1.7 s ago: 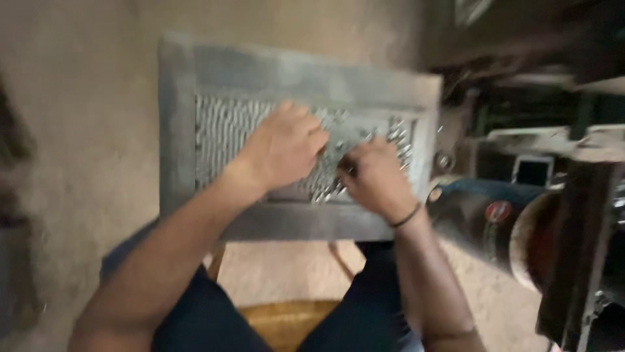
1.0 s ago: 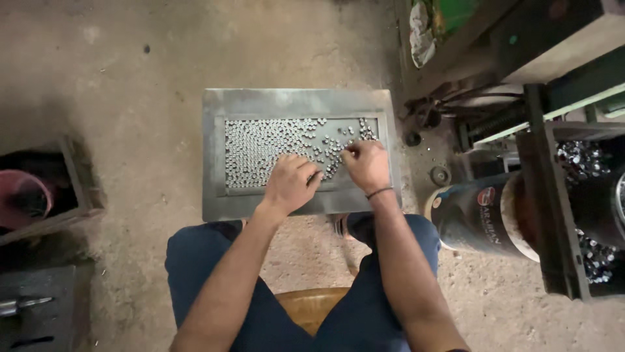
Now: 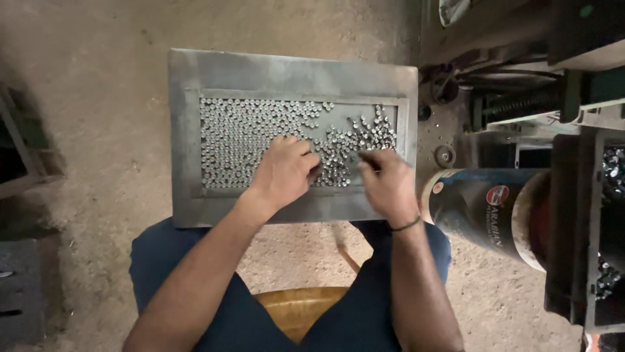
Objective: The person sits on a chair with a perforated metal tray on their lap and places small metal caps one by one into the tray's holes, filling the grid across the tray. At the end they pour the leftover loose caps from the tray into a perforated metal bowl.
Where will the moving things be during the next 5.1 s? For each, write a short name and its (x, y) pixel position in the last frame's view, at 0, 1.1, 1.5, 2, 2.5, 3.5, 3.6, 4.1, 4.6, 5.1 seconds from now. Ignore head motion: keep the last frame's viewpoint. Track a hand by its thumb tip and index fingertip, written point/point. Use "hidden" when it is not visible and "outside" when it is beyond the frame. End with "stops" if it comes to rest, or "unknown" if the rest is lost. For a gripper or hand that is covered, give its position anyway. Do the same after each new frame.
left hand: (317, 171)/(313, 169) (312, 163)/(306, 160) (311, 161)/(305, 159) (317, 172)/(310, 170) (314, 170)/(309, 173) (337, 165)/(333, 132) (338, 166)/(333, 132) (331, 161)/(328, 132) (336, 164)/(335, 137) (333, 160)/(329, 132)
right hand: (363, 162)/(363, 152) (366, 154)/(369, 149) (366, 153)/(370, 150) (395, 126)/(402, 115) (358, 146)/(358, 141) (408, 120)/(424, 104) (389, 125)/(398, 110) (345, 143)/(347, 133) (355, 138)/(356, 131) (355, 137)/(355, 132)

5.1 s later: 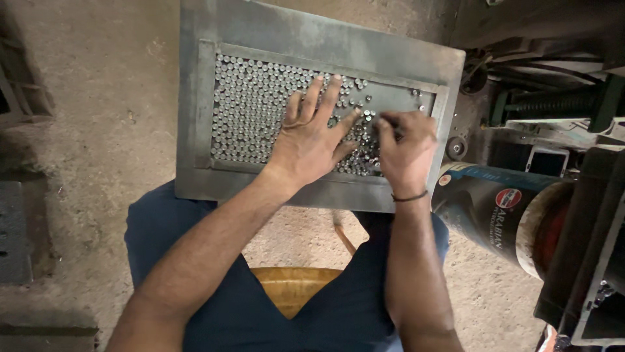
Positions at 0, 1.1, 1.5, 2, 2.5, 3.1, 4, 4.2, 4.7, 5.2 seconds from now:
left hand: (355, 144)/(356, 113) (349, 115)/(345, 110) (349, 116)/(353, 111) (347, 116)/(345, 113) (347, 129)/(344, 125) (348, 127)/(346, 123) (350, 129)/(349, 129) (351, 126)/(348, 126) (353, 137)/(353, 134) (361, 132)/(361, 130)
right hand: (382, 122)/(383, 116) (378, 116)/(381, 116) (372, 111)/(375, 111) (371, 112)/(373, 106) (373, 124)/(376, 120) (370, 124)/(374, 123) (384, 122)/(387, 121) (390, 120)/(395, 119) (389, 121)/(393, 120) (393, 122)/(398, 124)

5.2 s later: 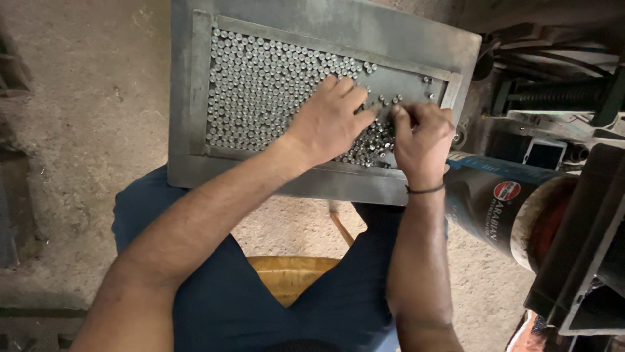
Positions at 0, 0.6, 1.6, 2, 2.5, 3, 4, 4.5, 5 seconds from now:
left hand: (365, 119)/(365, 117) (360, 115)/(359, 112) (370, 117)/(364, 118) (360, 113)/(361, 109) (363, 106)/(358, 98) (361, 121)/(359, 116) (349, 130)/(346, 127) stops
right hand: (398, 109)/(403, 111) (399, 116)/(405, 112) (402, 116)/(406, 111) (399, 116)/(403, 113) (397, 121)/(399, 116) (386, 117)/(388, 114) (391, 114)/(394, 110) (394, 112)/(399, 108) (391, 118)/(395, 111)

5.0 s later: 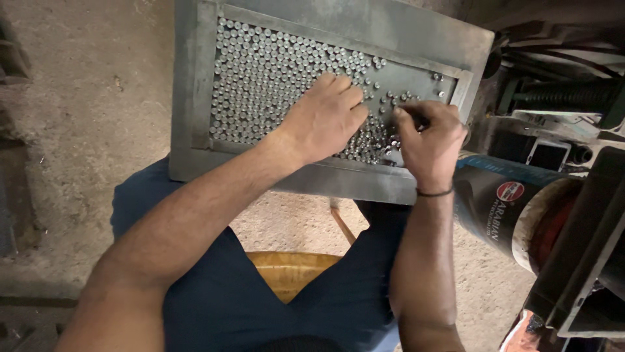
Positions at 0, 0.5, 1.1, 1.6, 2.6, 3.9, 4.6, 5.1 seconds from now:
left hand: (353, 122)/(350, 121) (357, 126)/(356, 127) (359, 128)/(357, 127) (360, 141)/(358, 138) (359, 128)/(355, 128) (367, 140)/(363, 138) (370, 128)/(365, 127) (363, 138)/(359, 135)
right hand: (396, 114)/(400, 107) (394, 124)/(398, 119) (390, 125)/(395, 122) (397, 123)/(402, 119) (402, 125)/(407, 120) (402, 125)/(407, 119) (394, 134)/(400, 126) (391, 137)/(397, 130)

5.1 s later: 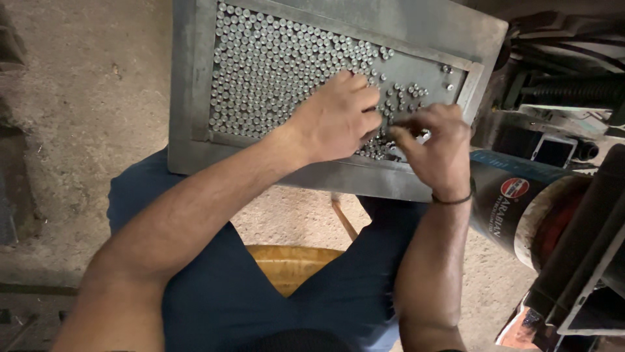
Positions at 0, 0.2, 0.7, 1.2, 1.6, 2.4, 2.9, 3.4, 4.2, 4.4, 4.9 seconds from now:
left hand: (365, 131)/(361, 128) (365, 135)/(359, 132) (369, 130)/(363, 129) (370, 121)/(364, 121) (371, 137)/(367, 136) (372, 133)/(368, 132) (366, 118)/(366, 117) (365, 124)/(362, 124) (369, 129)/(363, 128) (368, 124)/(364, 124) (361, 129)/(358, 129)
right hand: (394, 131)/(400, 122) (394, 132)/(398, 125) (408, 122)/(418, 119) (403, 133)/(407, 122) (408, 124)/(414, 116) (405, 131)/(410, 122) (396, 132)/(400, 124) (394, 134)/(398, 128) (405, 126)/(410, 119) (404, 132)/(409, 126) (396, 138)/(401, 132)

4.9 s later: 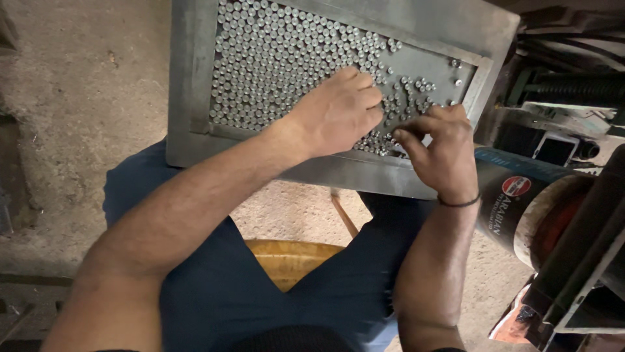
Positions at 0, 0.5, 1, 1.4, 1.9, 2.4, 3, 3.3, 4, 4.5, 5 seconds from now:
loose small metal caps: (391, 125) (391, 123) (390, 124) (382, 123) (380, 124) (381, 126) (378, 126) (378, 126) (376, 126) (370, 124) (367, 124)
left hand: (363, 123)/(361, 123) (367, 118)/(361, 118) (370, 125)/(364, 124) (374, 99)/(366, 97) (360, 122)/(358, 122) (358, 122)/(358, 121) (365, 118)/(361, 116) (357, 127)/(356, 128) (354, 117)/(353, 120) (346, 107)/(350, 106) (342, 116)/(345, 116)
right hand: (399, 133)/(404, 127) (397, 132)/(402, 125) (395, 126)/(402, 117) (385, 130)/(389, 123) (381, 133)/(386, 128) (382, 134)/(386, 128) (378, 140)/(384, 134) (377, 137)/(382, 130) (378, 136)/(384, 131) (369, 134)/(373, 129) (361, 143)/(365, 136)

